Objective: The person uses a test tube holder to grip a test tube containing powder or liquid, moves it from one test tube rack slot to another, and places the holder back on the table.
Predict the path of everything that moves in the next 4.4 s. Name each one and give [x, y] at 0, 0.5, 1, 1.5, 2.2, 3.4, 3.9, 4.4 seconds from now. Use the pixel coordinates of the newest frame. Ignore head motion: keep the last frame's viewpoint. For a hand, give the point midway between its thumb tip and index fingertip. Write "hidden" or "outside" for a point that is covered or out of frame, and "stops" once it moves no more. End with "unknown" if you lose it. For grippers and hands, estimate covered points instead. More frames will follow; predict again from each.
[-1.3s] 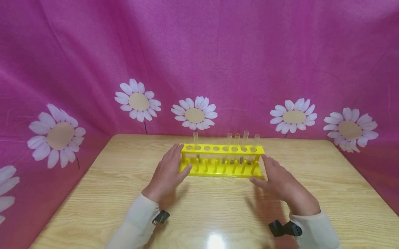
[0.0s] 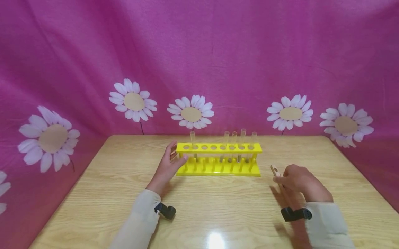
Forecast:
wooden test tube holder clamp: [279, 178] [279, 179] [279, 178] [279, 178] [278, 178] [282, 160] [285, 156] [285, 151]
right hand: [279, 178] [280, 182] [280, 185] [280, 184] [280, 184] [284, 163] [284, 160] [283, 156]

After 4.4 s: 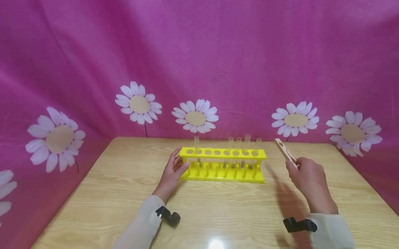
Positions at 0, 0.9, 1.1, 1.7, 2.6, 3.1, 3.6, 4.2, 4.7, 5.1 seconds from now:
wooden test tube holder clamp: [290, 157] [278, 151] [271, 150] [252, 146] [242, 145] [239, 147] [240, 147] [239, 148] [237, 150] [236, 153]
right hand: [288, 163] [277, 159] [271, 158] [253, 155] [244, 156] [241, 157] [241, 157] [240, 157] [239, 159] [238, 161]

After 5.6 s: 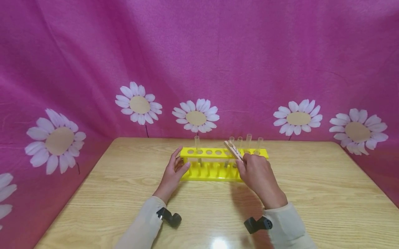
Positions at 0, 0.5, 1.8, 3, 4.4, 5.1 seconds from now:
wooden test tube holder clamp: [237, 154] [237, 153] [237, 149] [241, 144] [234, 144] [229, 150]
glass test tube with dark powder: [229, 151] [229, 150] [229, 146] [231, 139] [224, 139] [220, 145]
right hand: [239, 162] [239, 161] [240, 159] [242, 155] [235, 155] [230, 160]

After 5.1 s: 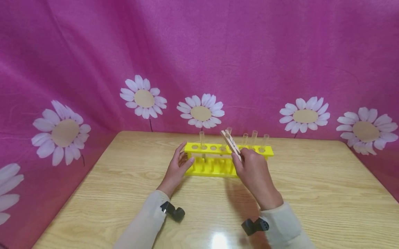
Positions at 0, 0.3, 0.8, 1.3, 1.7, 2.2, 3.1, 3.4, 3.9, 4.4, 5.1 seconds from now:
wooden test tube holder clamp: [234, 147] [232, 149] [232, 151] [231, 151] [231, 152] [232, 152] [232, 147] [233, 144] [235, 143] [237, 141] [242, 139]
right hand: [235, 157] [234, 157] [234, 159] [233, 159] [234, 160] [233, 160] [234, 158] [236, 156] [237, 154] [239, 153] [243, 149]

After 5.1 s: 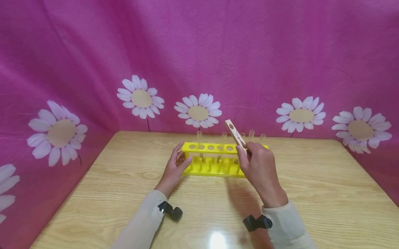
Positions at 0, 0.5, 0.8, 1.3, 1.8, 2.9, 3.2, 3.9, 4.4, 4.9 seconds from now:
wooden test tube holder clamp: [239, 138] [253, 135] [263, 135] [276, 135] [279, 137] [287, 168] [287, 172] [284, 176] stops
right hand: [240, 149] [253, 143] [263, 141] [277, 140] [280, 141] [286, 174] [286, 179] [285, 182] stops

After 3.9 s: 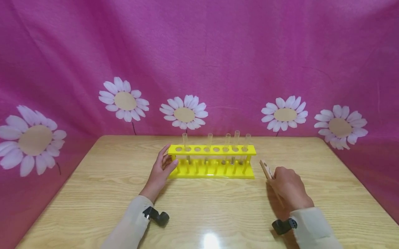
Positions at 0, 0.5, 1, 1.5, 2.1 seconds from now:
right hand: [271, 180] [271, 181] [271, 181] [271, 180] [266, 168]

